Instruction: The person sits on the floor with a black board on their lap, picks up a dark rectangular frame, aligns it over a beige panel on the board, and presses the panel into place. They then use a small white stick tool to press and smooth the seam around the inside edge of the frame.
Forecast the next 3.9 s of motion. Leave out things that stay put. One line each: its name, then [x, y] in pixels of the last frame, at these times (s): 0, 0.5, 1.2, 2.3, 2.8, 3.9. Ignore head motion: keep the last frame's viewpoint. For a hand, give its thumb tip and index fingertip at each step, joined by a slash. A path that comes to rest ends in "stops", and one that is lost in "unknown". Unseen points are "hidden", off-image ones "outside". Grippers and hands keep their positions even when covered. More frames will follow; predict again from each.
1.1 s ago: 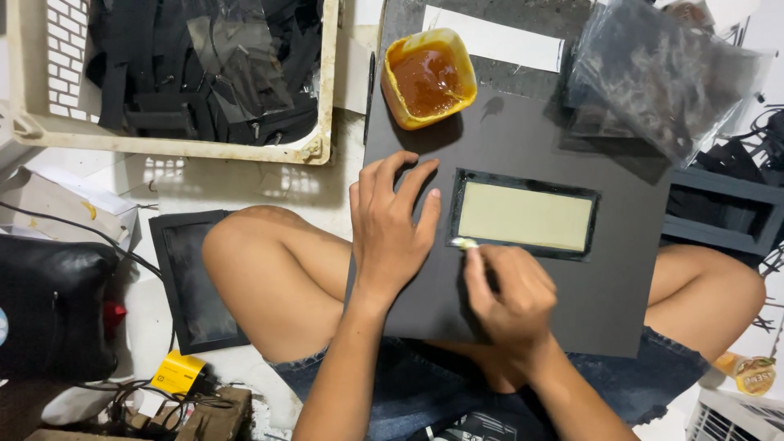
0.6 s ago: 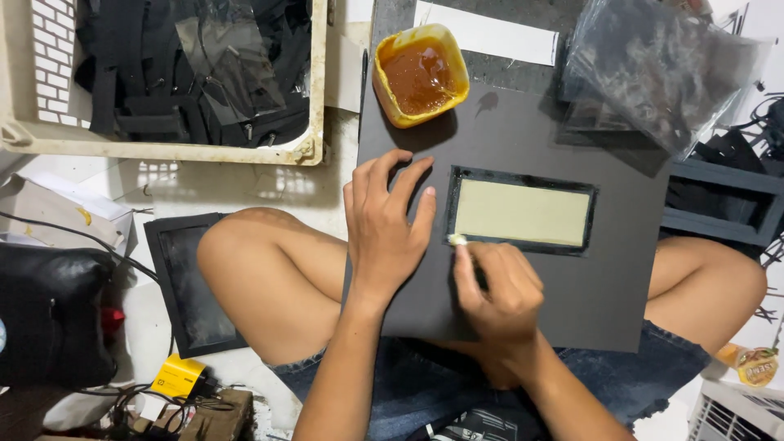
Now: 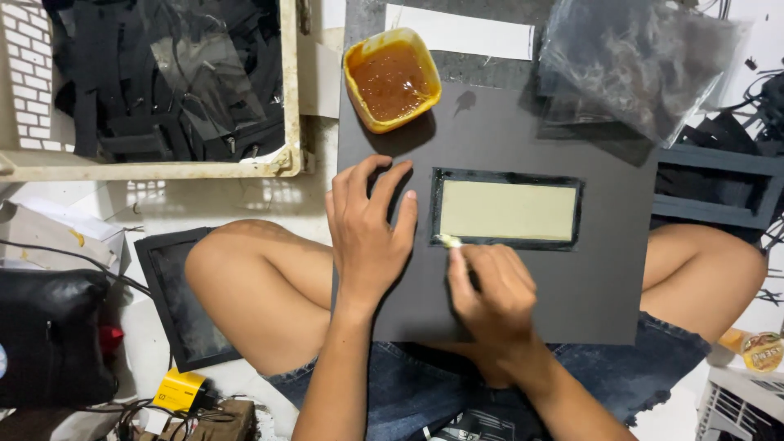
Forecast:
small white stick tool: [453, 245] [445, 247] [586, 239] [479, 169] [491, 173] [664, 228]
right hand: [459, 245]/[456, 252] [446, 247]/[445, 252] [591, 236]/[592, 241] [480, 166]/[481, 168] [493, 172]/[494, 174] [682, 248]/[683, 242]

